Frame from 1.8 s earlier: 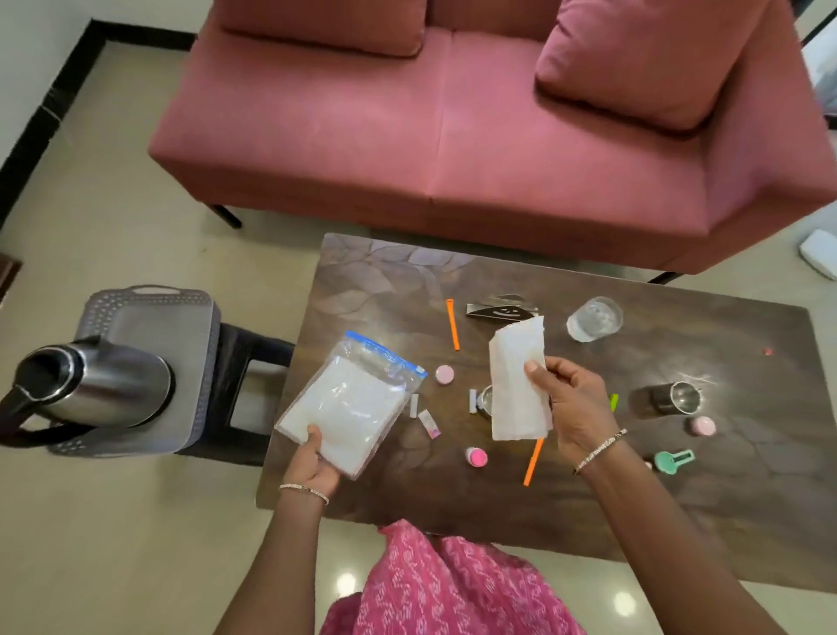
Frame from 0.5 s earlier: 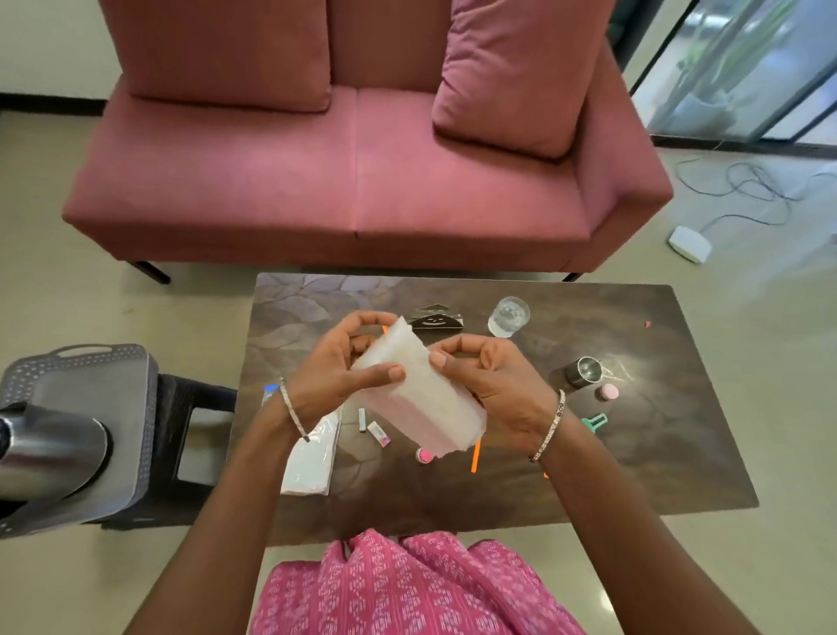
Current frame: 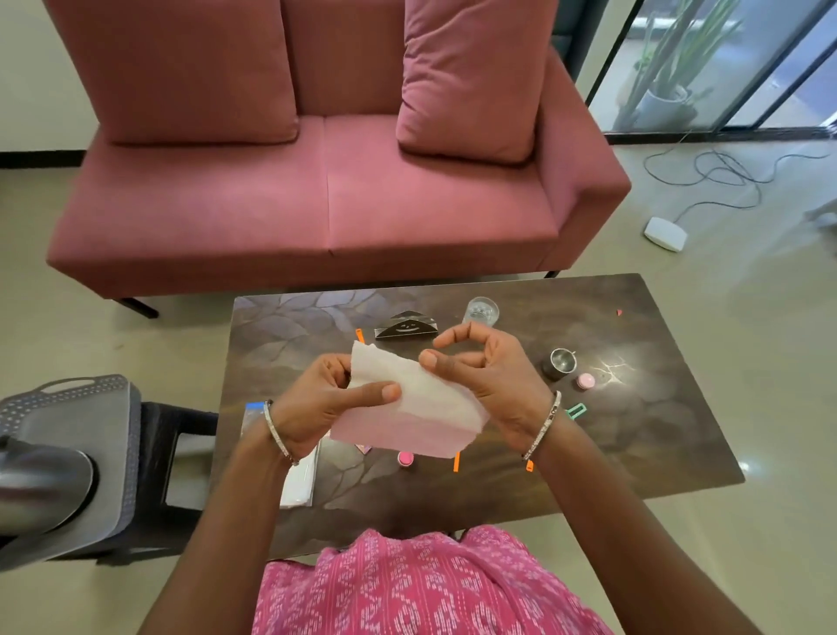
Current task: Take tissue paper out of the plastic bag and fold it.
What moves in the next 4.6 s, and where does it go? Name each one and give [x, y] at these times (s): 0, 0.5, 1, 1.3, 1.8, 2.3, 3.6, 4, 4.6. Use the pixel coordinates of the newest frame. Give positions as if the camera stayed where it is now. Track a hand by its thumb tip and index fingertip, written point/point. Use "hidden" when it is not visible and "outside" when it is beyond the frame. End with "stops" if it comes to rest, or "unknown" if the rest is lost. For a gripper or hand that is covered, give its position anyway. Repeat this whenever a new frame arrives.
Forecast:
white tissue paper: [411, 406] [436, 381] [449, 397] [460, 401] [458, 402] [421, 363] [361, 359] [348, 362] [356, 352]
left hand: [397, 395]/[399, 383] [417, 378]/[413, 358] [427, 399]/[429, 379] [444, 399]/[443, 380] [448, 393]/[451, 384] [420, 357]/[418, 345] [343, 347]/[349, 336] [337, 342]/[346, 335] [331, 322]/[342, 324]
right hand: [424, 355]/[436, 349] [494, 362]/[485, 348] [503, 366]/[502, 362] [506, 353]/[507, 356] [482, 387]/[477, 365] [444, 388]/[455, 375] [389, 325]/[394, 318] [407, 302]/[399, 298] [385, 317]/[384, 322]

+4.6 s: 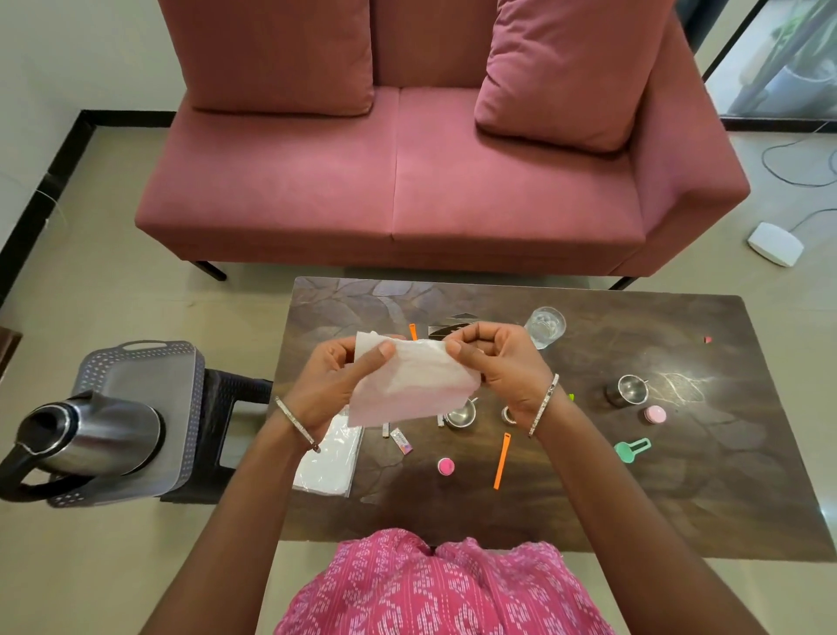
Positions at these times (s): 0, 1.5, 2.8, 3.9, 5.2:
white tissue paper: [412, 381] [408, 350] [425, 362] [472, 331] [462, 322]
left hand: [391, 348]/[401, 349] [357, 323]/[358, 318] [383, 350]/[378, 338] [434, 326]/[432, 324] [417, 332]/[421, 331]
right hand: [447, 345]/[446, 349] [462, 364]/[457, 364] [484, 359]/[486, 349] [499, 324]/[502, 328] [493, 325]/[494, 330]

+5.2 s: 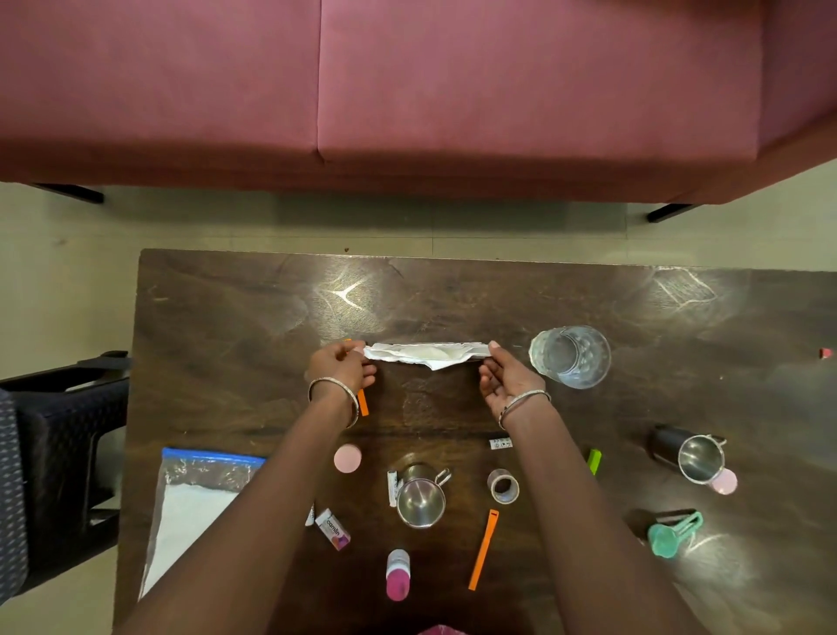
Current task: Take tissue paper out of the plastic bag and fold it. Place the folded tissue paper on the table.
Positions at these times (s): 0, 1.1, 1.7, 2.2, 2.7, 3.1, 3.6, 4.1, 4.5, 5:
white tissue paper: [428, 354] [441, 364] [438, 361] [437, 363] [435, 362] [435, 356] [431, 339] stops
small steel cup: [420, 498] [420, 498] [420, 498] [420, 498] [420, 498] [420, 498] [420, 498] [420, 498] [420, 498] [494, 534]
left hand: [357, 352]/[364, 346] [379, 360]/[377, 360] [379, 367]/[379, 361] [371, 366]/[376, 359] [357, 375]/[364, 361] [359, 378]/[361, 360] [342, 466]/[355, 459] [390, 562]/[381, 538] [432, 530]/[418, 471] [523, 564]/[492, 516]
right hand: [484, 345]/[485, 353] [503, 360]/[501, 366] [494, 358]/[498, 356] [498, 363]/[494, 352] [500, 370]/[502, 357] [494, 370]/[497, 361] [488, 457]/[485, 449] [487, 627]/[473, 620] [577, 629]/[566, 626] [722, 541]/[732, 524]

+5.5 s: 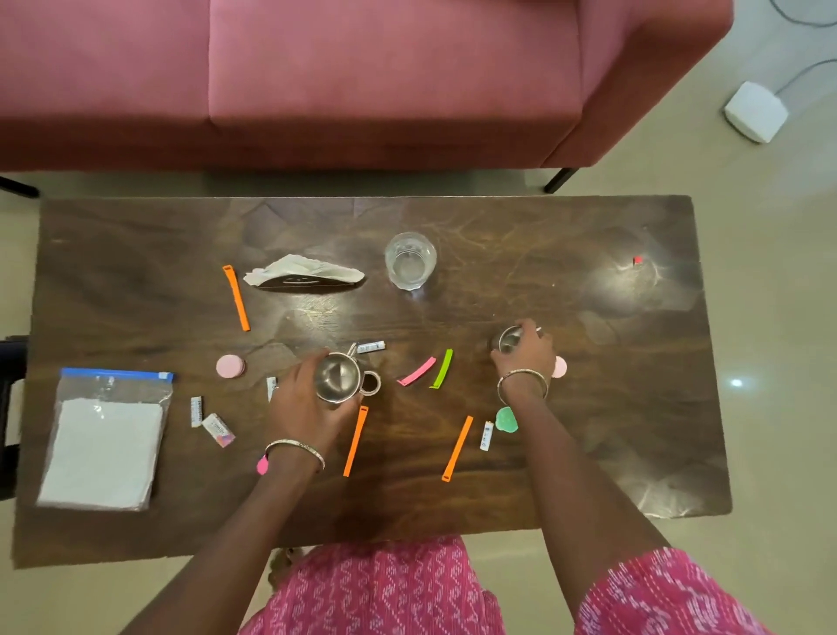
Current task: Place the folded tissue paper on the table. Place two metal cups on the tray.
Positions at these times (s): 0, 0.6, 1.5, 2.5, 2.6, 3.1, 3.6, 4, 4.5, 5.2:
small steel cup: [336, 377] [185, 470] outside outside outside outside outside outside outside outside
small steel cup: [510, 340] [318, 464] outside outside outside outside stops
left hand: [360, 398]/[330, 356] [221, 493]/[165, 441] outside outside outside outside outside outside outside outside
right hand: [494, 354]/[516, 327] [285, 497]/[314, 437] outside outside outside outside outside outside outside outside

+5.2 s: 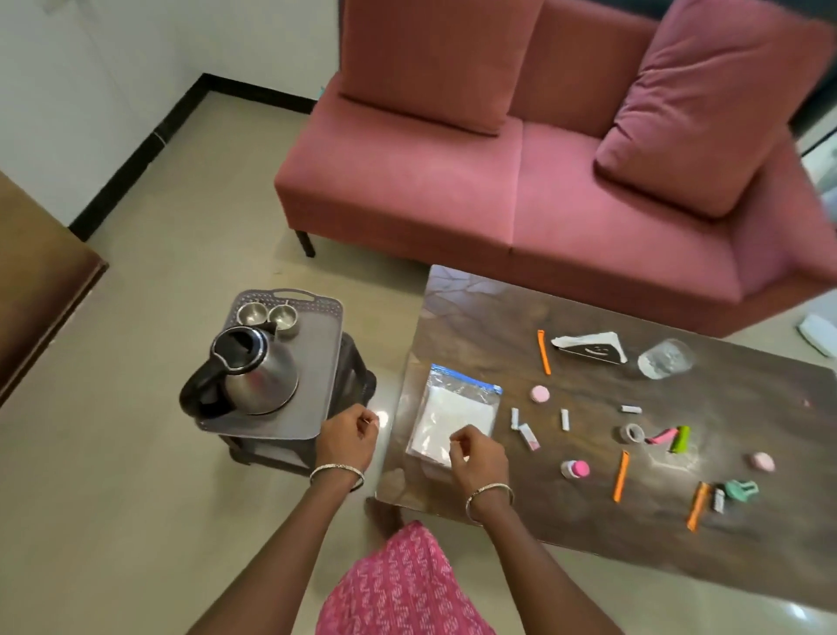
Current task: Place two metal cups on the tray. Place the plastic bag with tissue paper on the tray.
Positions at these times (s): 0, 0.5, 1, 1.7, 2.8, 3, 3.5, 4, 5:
clear zip bag of tissues with blue seal: [452, 415] [452, 415] [454, 426] [469, 388] [523, 362] [516, 351] [488, 334] [408, 314] [267, 296]
left hand: [376, 422]/[376, 426] [428, 394]/[429, 398] [436, 371]/[431, 371] [440, 352]/[443, 350] [548, 319]/[535, 328] [507, 321]/[494, 329] [433, 319]/[419, 304] [341, 291]/[348, 294] [213, 271]/[211, 277]
right hand: [455, 445]/[452, 444] [510, 426]/[505, 422] [499, 395]/[502, 388] [517, 372]/[521, 361] [549, 338]/[556, 334] [563, 321]/[573, 318] [549, 291]/[560, 290] [471, 268]/[480, 268] [299, 271]/[282, 264]

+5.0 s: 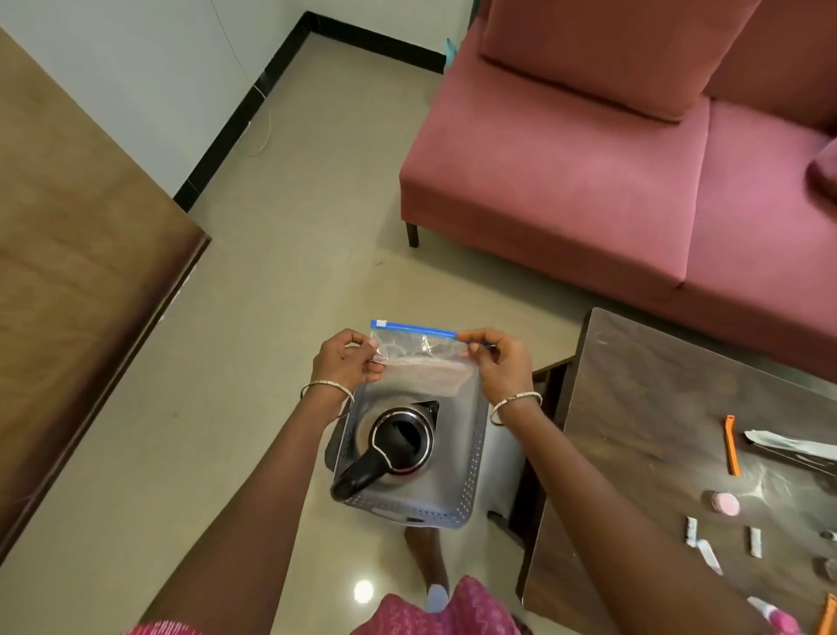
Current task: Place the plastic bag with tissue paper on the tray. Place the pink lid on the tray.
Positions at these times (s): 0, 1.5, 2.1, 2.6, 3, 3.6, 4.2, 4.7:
clear zip bag of tissues with blue seal: [421, 360] [406, 370] [406, 370] [406, 370] [406, 370] [406, 370] hidden hidden
small round pale pink lid: [726, 503] [726, 503] [726, 503] [726, 503] [726, 503] [726, 503] [755, 507] outside
left hand: [376, 342]/[373, 349] [360, 370]/[356, 352] [524, 495]/[531, 491] outside outside [766, 538]/[754, 518] [778, 520]/[766, 495] outside
right hand: [479, 350]/[459, 341] [455, 398]/[470, 354] [620, 525]/[612, 512] outside outside outside outside outside

